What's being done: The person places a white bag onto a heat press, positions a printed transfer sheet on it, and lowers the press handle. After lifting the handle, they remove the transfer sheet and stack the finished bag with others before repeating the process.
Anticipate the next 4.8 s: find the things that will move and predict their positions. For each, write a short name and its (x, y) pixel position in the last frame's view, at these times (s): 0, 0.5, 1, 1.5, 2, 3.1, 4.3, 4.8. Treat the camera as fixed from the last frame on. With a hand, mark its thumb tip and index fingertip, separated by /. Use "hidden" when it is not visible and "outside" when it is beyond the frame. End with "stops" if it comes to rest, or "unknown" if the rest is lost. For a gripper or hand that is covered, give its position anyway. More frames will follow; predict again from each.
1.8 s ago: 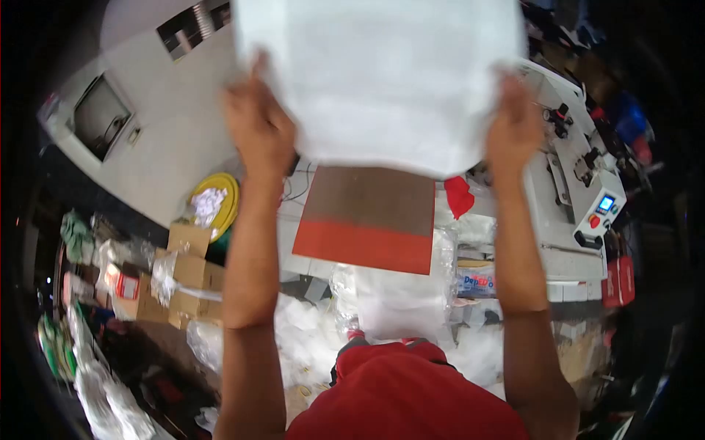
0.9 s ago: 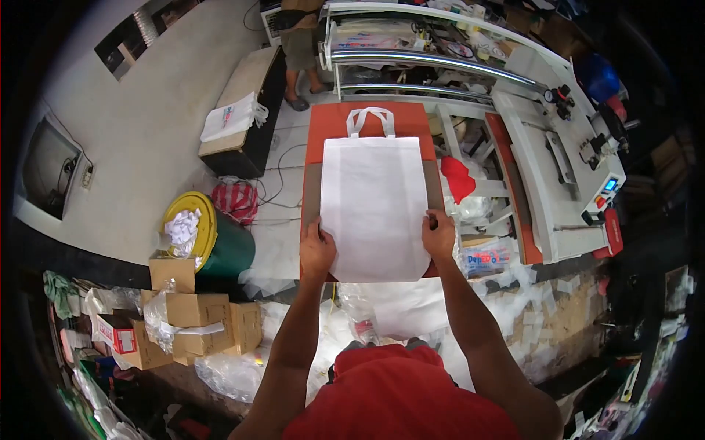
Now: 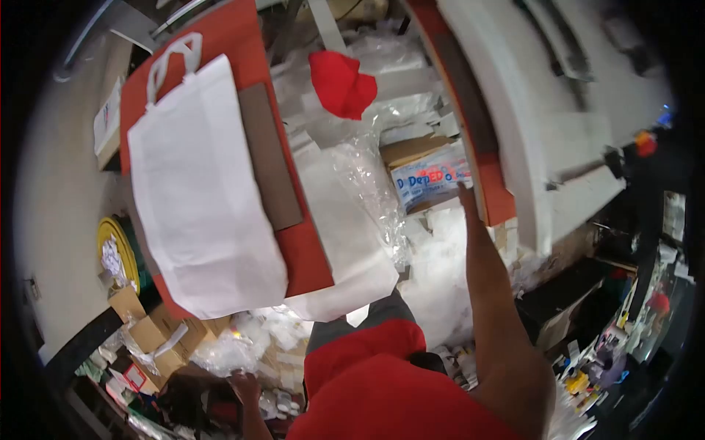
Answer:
printed transfer sheet: hidden (437, 178) (436, 181) (242, 411) (184, 188) (161, 217) (155, 222) (155, 222)
sliding heat press head: (562, 77) (562, 77) (562, 77) (562, 77) (562, 77) (562, 77) (555, 42) (528, 31)
left hand: (248, 373)/(242, 370) (283, 359)/(278, 358) (254, 362)/(251, 361) (175, 329)/(175, 329) (130, 288)/(120, 280) (160, 262)/(141, 241) (201, 349)/(196, 344) (242, 346)/(245, 347)
right hand: (458, 180)/(468, 173) (465, 176)/(472, 172) (467, 197)/(471, 192) (266, 383)/(259, 376) (220, 164)/(234, 145) (208, 239)/(206, 205) (603, 157)/(631, 152) (585, 175)/(599, 173)

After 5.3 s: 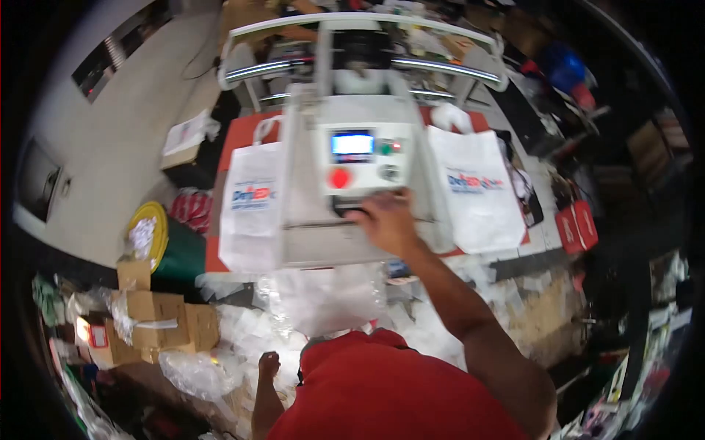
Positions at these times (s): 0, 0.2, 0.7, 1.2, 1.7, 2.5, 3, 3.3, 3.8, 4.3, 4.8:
sliding heat press head: (361, 165) (310, 171) (256, 173) stops
bunch of printed white bags: (476, 187) (476, 187) (476, 187) (476, 187) (476, 187) (479, 188) (493, 190) (469, 337) outside outside outside
left hand: (276, 354)/(277, 354) (293, 373)/(293, 372) (317, 408)/(318, 407) (317, 385)/(316, 380) (395, 388)/(392, 387) (451, 210)/(431, 211) (480, 201)/(461, 193) (453, 362)/(432, 338) outside outside outside
right hand: (353, 212)/(366, 210) (319, 216)/(320, 212) (331, 253)/(326, 239) (483, 208)/(481, 204) (455, 165)/(450, 161) (533, 261)/(532, 254) (506, 281)/(506, 279) (487, 294)/(488, 293) outside outside (399, 428)/(391, 425)

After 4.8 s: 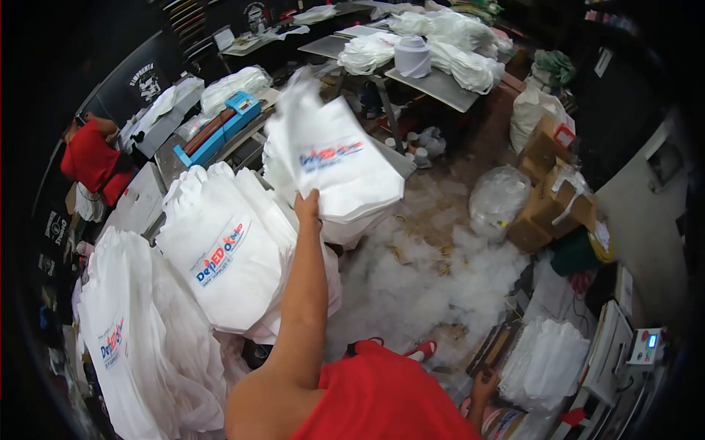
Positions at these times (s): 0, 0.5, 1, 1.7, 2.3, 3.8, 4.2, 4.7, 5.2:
bunch of printed white bags: (334, 157) (320, 176) (320, 176) (320, 176) hidden hidden hidden hidden hidden
white tote bag: hidden hidden (557, 367) (548, 397) hidden outside stops
left hand: (317, 189)/(312, 184) (301, 200)/(299, 196) (410, 326)/(409, 310) (527, 365)/(515, 358) unknown
right hand: (482, 370)/(491, 367) (466, 426)/(471, 428) (534, 400)/(532, 407) (546, 420)/(545, 417) unknown

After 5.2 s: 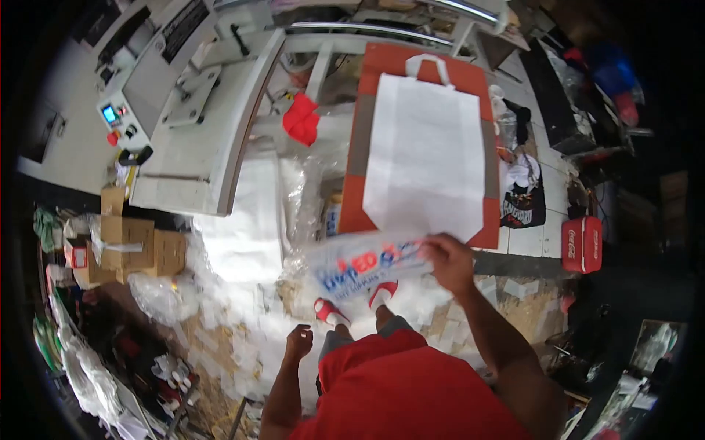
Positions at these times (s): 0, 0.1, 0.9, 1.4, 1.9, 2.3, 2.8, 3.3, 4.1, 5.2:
sliding heat press head: (187, 115) (187, 115) (187, 115) (187, 115) (187, 115) (187, 115) (187, 115) (187, 115) (187, 115) (207, 112)
printed transfer sheet: (369, 267) (401, 216) (431, 149) (431, 149) (431, 149) (429, 149) (433, 149) (433, 148) (426, 149) (426, 149)
printed transfer sheet: hidden hidden (385, 343) (341, 226) hidden hidden hidden hidden hidden hidden
left hand: (309, 327)/(307, 323) (310, 306)/(308, 301) (303, 300)/(302, 297) (299, 361)/(297, 360) (324, 215)/(325, 205) (394, 172)/(391, 148) (399, 175)/(395, 149) (399, 175)/(394, 149) (317, 249)/(301, 226) (248, 364)/(250, 364)
right hand: (428, 242)/(426, 237) (461, 206)/(459, 202) (384, 326)/(380, 322) (386, 226)/(390, 219) (462, 221)/(467, 215) (459, 182)/(471, 165) (460, 182)/(473, 165) (459, 182)/(471, 165) (454, 165)/(465, 152) (177, 174)/(196, 152)

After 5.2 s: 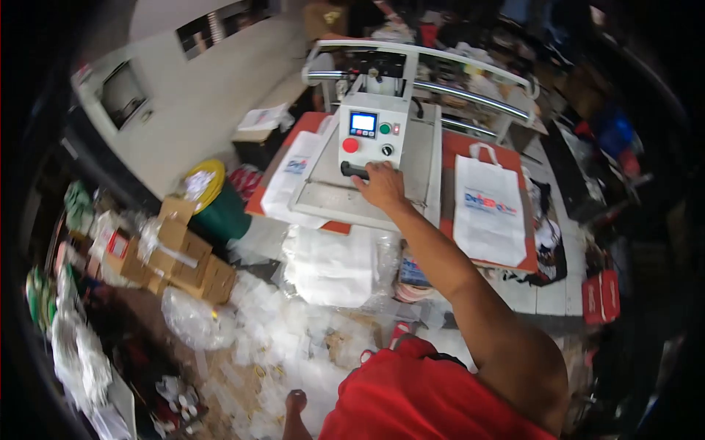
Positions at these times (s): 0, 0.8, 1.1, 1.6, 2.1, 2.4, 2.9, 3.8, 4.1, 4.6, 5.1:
printed transfer sheet: (295, 166) (295, 166) (295, 166) (306, 162) (261, 185) hidden hidden hidden hidden hidden hidden
sliding heat press head: (372, 148) (486, 171) (478, 163) (464, 168) stops
white tote bag: hidden hidden hidden hidden (323, 256) (323, 256) (323, 256) (347, 269) (290, 108) (307, 181) (312, 176)
left hand: (303, 389)/(303, 390) (327, 278)/(326, 277) (316, 184)/(317, 182) (340, 158)/(347, 154) (245, 206)/(246, 201) (246, 324)/(244, 327) (273, 288)/(272, 289) (304, 251)/(304, 243) (235, 103)/(236, 91) (268, 186)/(270, 173) (272, 181)/(273, 169)
right hand: (355, 178)/(370, 170) (480, 194)/(491, 200) (494, 195)/(508, 197) (431, 257)/(435, 248) (465, 246)/(468, 247) (510, 202)/(518, 205) (448, 211)/(452, 208) (385, 251)/(402, 245) (356, 73)/(376, 63) (329, 186)/(334, 181) (335, 185)/(338, 179)

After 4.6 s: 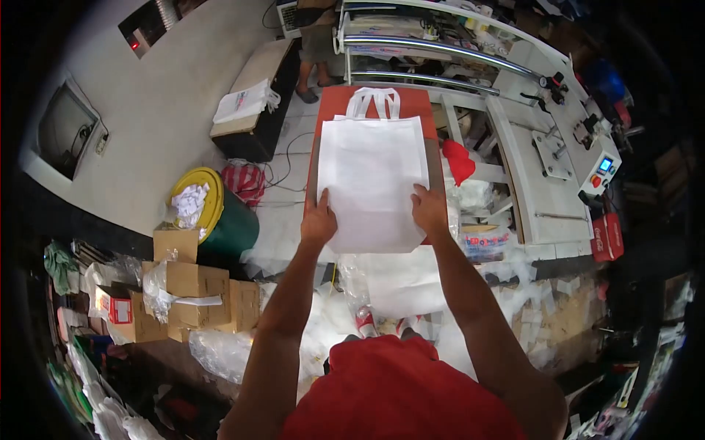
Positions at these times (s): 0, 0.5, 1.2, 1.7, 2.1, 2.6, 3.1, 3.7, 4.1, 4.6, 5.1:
printed transfer sheet: hidden hidden hidden hidden hidden hidden hidden (483, 243) (479, 245) (488, 236) (496, 236)
left hand: (329, 204)/(324, 184) (331, 195)/(327, 178) (328, 200)/(323, 190) (330, 203)/(323, 192) (331, 202)/(323, 190) (329, 198)/(322, 188) (328, 199)/(322, 192) (317, 365)/(313, 362) (363, 347)/(358, 347) (408, 323)/(404, 323) (490, 237)/(486, 227)
right hand: (415, 190)/(417, 182) (424, 189)/(426, 181) (427, 201)/(433, 194) (426, 202)/(433, 196) (424, 202)/(432, 198) (427, 202)/(433, 200) (433, 201)/(439, 200) (499, 244)/(507, 242) (472, 237)/(489, 233) (481, 240)/(487, 238) (499, 242)/(504, 242)

